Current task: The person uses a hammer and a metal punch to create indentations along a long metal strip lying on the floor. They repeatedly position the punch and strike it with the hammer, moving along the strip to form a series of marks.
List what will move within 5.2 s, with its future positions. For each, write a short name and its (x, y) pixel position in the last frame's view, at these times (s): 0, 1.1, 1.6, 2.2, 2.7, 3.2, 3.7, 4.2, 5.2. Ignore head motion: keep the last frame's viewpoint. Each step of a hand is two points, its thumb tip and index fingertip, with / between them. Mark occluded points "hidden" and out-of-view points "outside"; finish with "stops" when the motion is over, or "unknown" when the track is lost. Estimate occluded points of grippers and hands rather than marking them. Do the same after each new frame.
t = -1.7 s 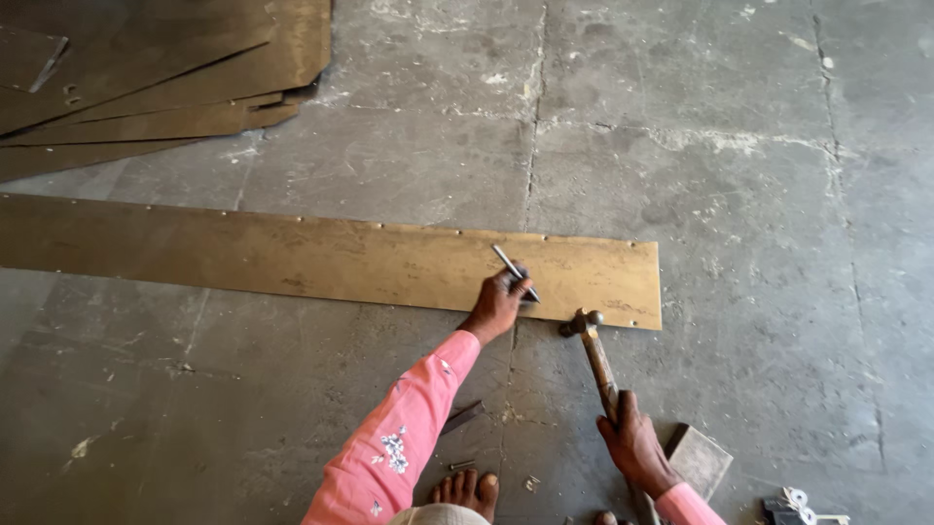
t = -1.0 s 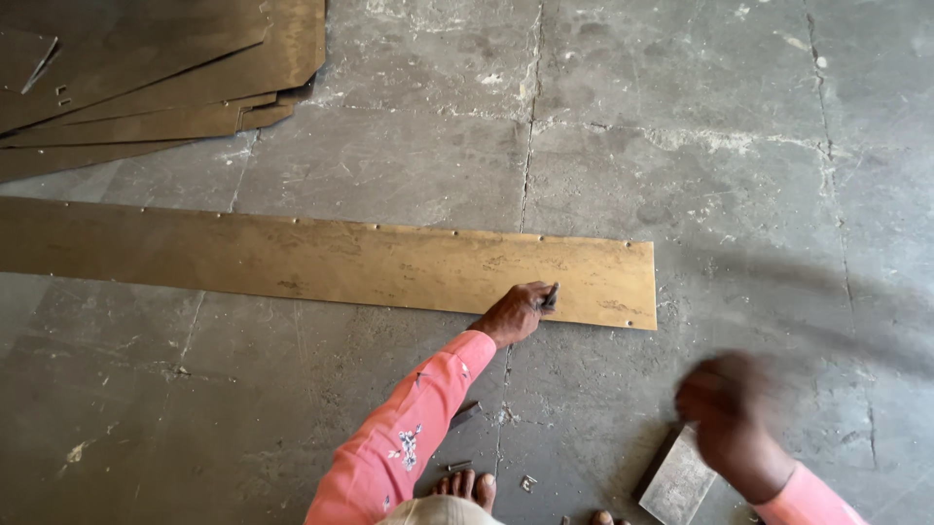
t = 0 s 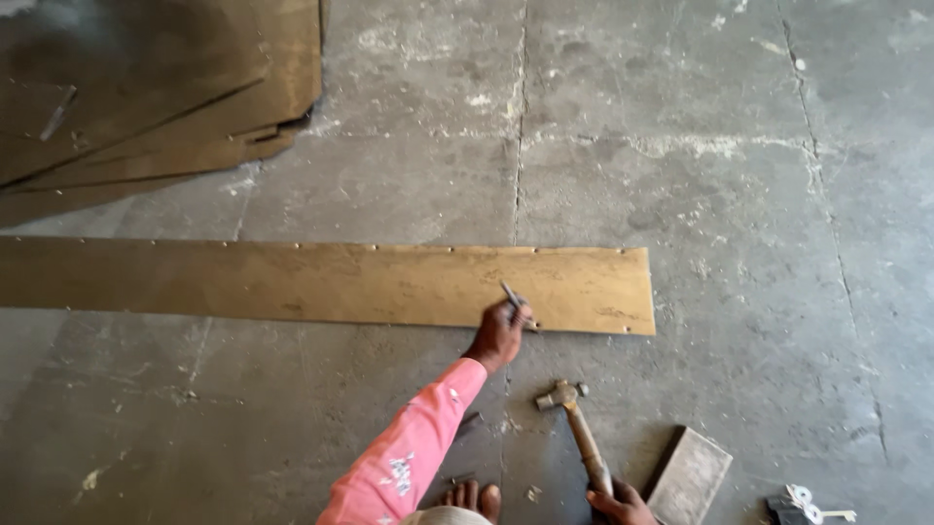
ball-peen hammer with wooden handle: (582, 437) (573, 420) (575, 423) (809, 342) (849, 416) (606, 416) (573, 448) (574, 450) (644, 399)
thin steel punch: (517, 303) (481, 334) (491, 296) (538, 304) (546, 317) (561, 314) (397, 341) (475, 330) (526, 299)
long metal strip with holes: (327, 283) (371, 286) (368, 287) (368, 287) (368, 287) (368, 287) (368, 287) (413, 283) (425, 292)
left hand: (522, 313)/(521, 317) (496, 319)/(496, 326) (506, 305)/(508, 313) (542, 310)/(540, 310) (545, 327)/(550, 317) (549, 318)/(555, 316) (428, 305)/(425, 313) (486, 316)/(483, 322) (539, 313)/(537, 307)
right hand: (580, 486)/(580, 483) (568, 450)/(568, 454) (569, 456)/(570, 458) (724, 418)/(720, 412) (788, 413)/(741, 406) (618, 485)/(618, 463) (573, 503)/(571, 492) (570, 501)/(568, 485) (642, 456)/(659, 453)

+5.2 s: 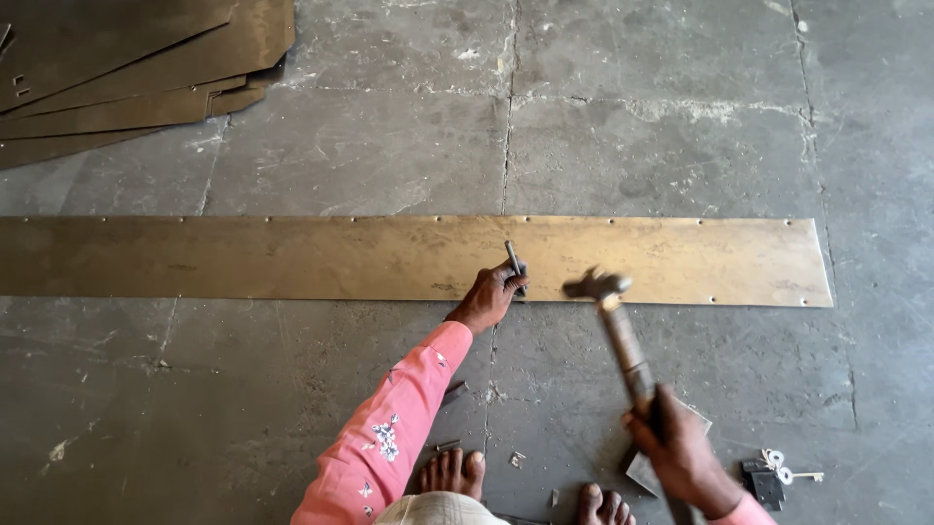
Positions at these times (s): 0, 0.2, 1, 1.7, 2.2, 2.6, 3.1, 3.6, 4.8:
ball-peen hammer with wooden handle: (632, 365) (807, 315) (617, 332) (570, 420) (565, 418) (569, 416) (573, 419) (875, 408) (580, 425)
thin steel punch: (515, 267) (518, 269) (536, 287) (434, 286) (434, 304) (464, 305) (512, 274) (531, 284) (514, 270)
long metal strip with holes: (413, 260) (413, 260) (413, 260) (413, 260) (453, 258) (466, 260) stops
left hand: (528, 281)/(526, 275) (528, 279)/(526, 274) (535, 291)/(539, 274) (450, 280)/(449, 289) (452, 290)/(451, 294) (478, 292)/(476, 307) (523, 279)/(524, 275) (536, 294)/(534, 291) (519, 284)/(519, 285)
right hand: (629, 420)/(645, 416) (726, 394)/(725, 380) (640, 389)/(649, 373) (572, 469)/(570, 453) (567, 469)/(563, 449) (573, 470)/(570, 456) (582, 472)/(580, 452) (726, 412)/(734, 406) (580, 479)/(576, 462)

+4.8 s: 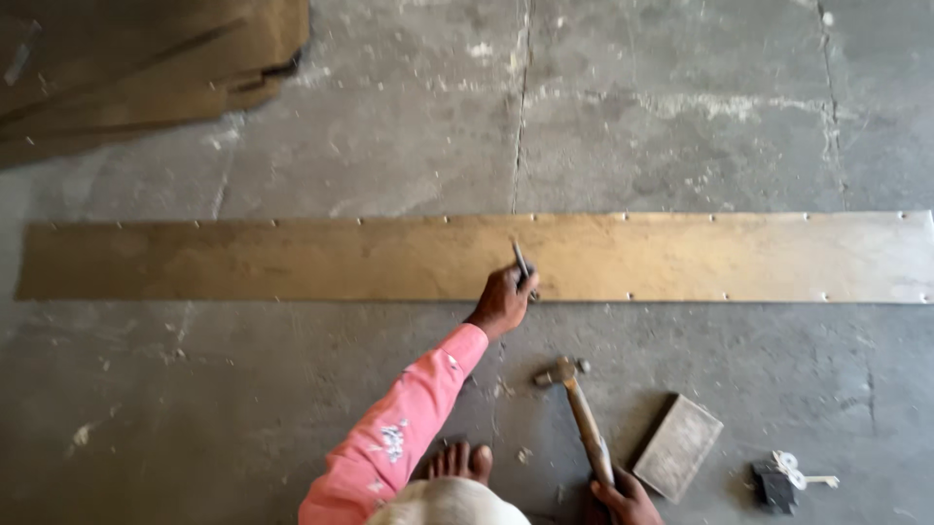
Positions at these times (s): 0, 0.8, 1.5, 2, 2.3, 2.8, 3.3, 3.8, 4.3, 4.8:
ball-peen hammer with wooden handle: (587, 426) (580, 426) (577, 421) (609, 405) (883, 404) (857, 413) (610, 399) (582, 429) stops
thin steel punch: (524, 268) (488, 308) (483, 310) (526, 267) (541, 279) (546, 292) (555, 284) (402, 321) (471, 313) (478, 280)
long metal strip with holes: (474, 258) (514, 263) (515, 260) (513, 266) (513, 266) (513, 266) (513, 266) (513, 266) (547, 263) (553, 259)
left hand: (528, 283)/(529, 284) (500, 296)/(498, 305) (497, 295)/(501, 313) (536, 280)/(535, 273) (544, 286)/(544, 284) (543, 301)/(550, 294) (545, 290)/(553, 286) (426, 296)/(424, 302) (482, 299)/(481, 306) (498, 279)/(501, 289)
right hand: (585, 481)/(582, 463) (579, 475)/(577, 466) (582, 476)/(580, 466) (621, 471)/(626, 454) (756, 423)/(747, 413) (735, 388)/(727, 398) (623, 473)/(621, 447) (578, 478)/(578, 460) (577, 480)/(575, 468) (580, 483)/(578, 476)

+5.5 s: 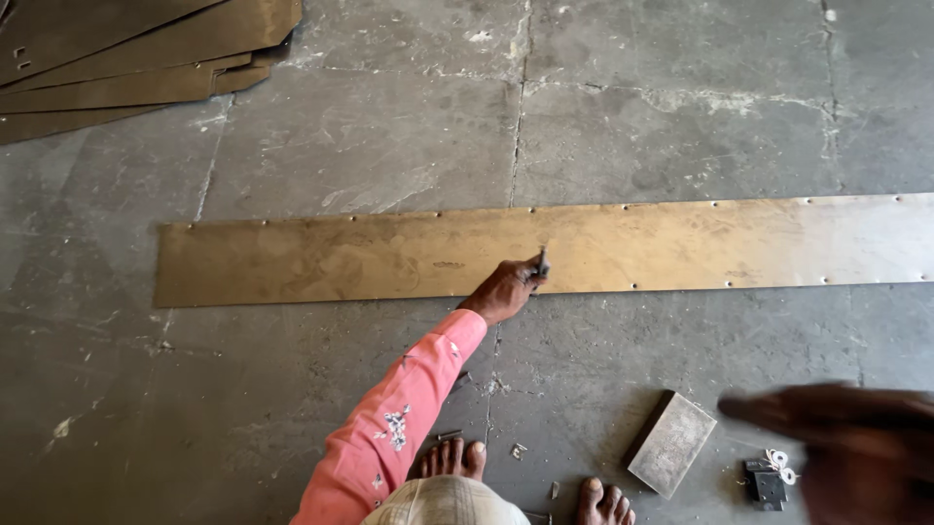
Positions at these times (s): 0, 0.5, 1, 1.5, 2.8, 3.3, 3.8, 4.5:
ball-peen hammer with wooden handle: (868, 423) (853, 399) (593, 399) (577, 423) (609, 391) (658, 336) (622, 348) (582, 424)
thin steel punch: (541, 265) (543, 276) (550, 292) (371, 324) (523, 262) (546, 278) (541, 285) (443, 280)
long metal strip with holes: (546, 249) (546, 249) (546, 249) (545, 250) (589, 248) stops
left hand: (544, 275)/(544, 274) (542, 284)/(550, 272) (540, 288)/(550, 287) (381, 298)/(385, 307) (533, 272)/(533, 263) (542, 287)/(551, 279) (531, 286)/(541, 278) (456, 273)/(457, 281)
right hand: (748, 427)/(759, 416) (785, 375)/(777, 370) (601, 468)/(599, 439) (573, 477)/(572, 450) (618, 469)/(622, 442) (669, 401)/(670, 399) (652, 411)/(662, 393) (586, 481)/(584, 452)

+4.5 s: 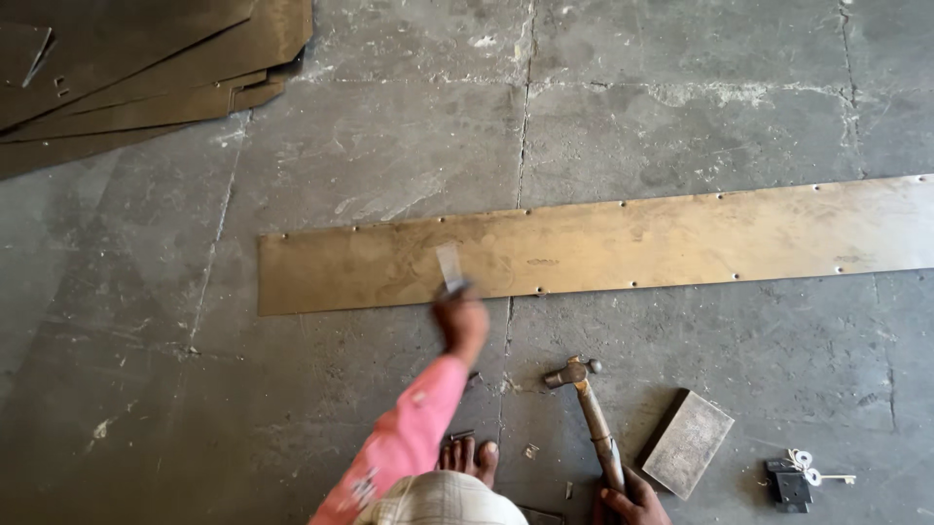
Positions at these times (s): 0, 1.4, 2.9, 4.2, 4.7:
ball-peen hammer with wooden handle: (598, 427) (596, 427) (641, 339) (589, 424) (590, 416)
thin steel punch: (454, 284) (489, 292) (550, 281) (488, 311) (492, 302)
long metal strip with holes: (597, 246) (642, 241) (643, 244) (677, 240) (676, 232)
left hand: (466, 277)/(468, 285) (505, 277)/(510, 292) (548, 281)/(549, 280) (495, 288)/(499, 297) (504, 288)/(508, 301)
right hand: (603, 486)/(602, 456) (603, 484)/(598, 465) (661, 403)/(676, 392) (587, 471)/(585, 461) (591, 475)/(588, 469)

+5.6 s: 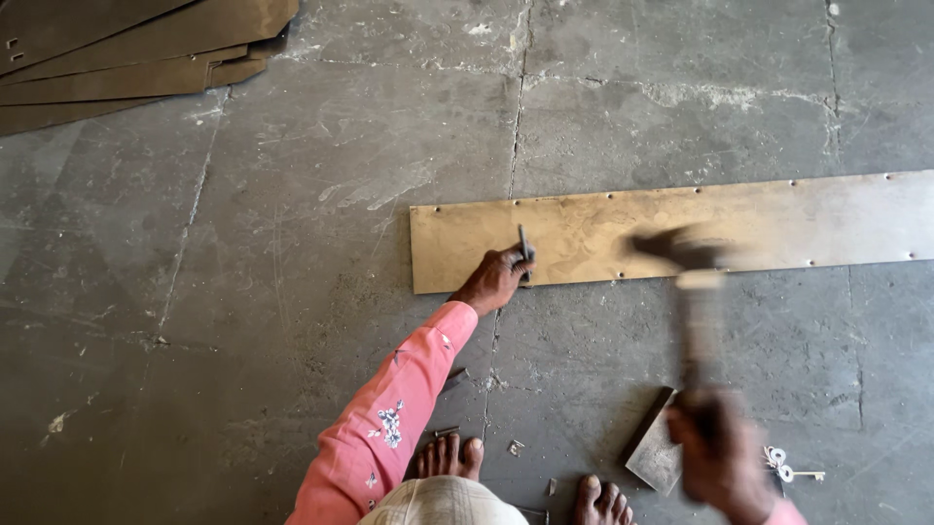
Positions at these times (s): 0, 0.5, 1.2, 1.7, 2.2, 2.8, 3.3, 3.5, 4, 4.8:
ball-peen hammer with wooden handle: (700, 343) (689, 282) (582, 409) (576, 417) (572, 416) (576, 416) (864, 417) (696, 328) (623, 325) (570, 429)
thin steel punch: (524, 252) (539, 275) (537, 287) (381, 295) (480, 266) (502, 247) (532, 259) (540, 266) (537, 271) (538, 332)
long metal strip with holes: (673, 232) (673, 232) (673, 232) (673, 232) (705, 223) (714, 226) stops
left hand: (532, 263)/(533, 258) (540, 276)/(542, 266) (526, 280)/(538, 278) (399, 276)/(395, 298) (498, 270)/(495, 278) (514, 254)/(514, 252) (537, 269)/(538, 263) (537, 273)/(549, 262) (528, 275)/(541, 265) (526, 332)/(520, 321)
right hand: (675, 416)/(688, 401) (689, 375)/(702, 369) (590, 470)/(588, 444) (575, 471)/(574, 445) (579, 471)/(574, 454) (585, 477)/(581, 460) (691, 397)/(700, 370) (650, 385)/(647, 355) (657, 384)/(672, 382) (641, 438)/(693, 427)

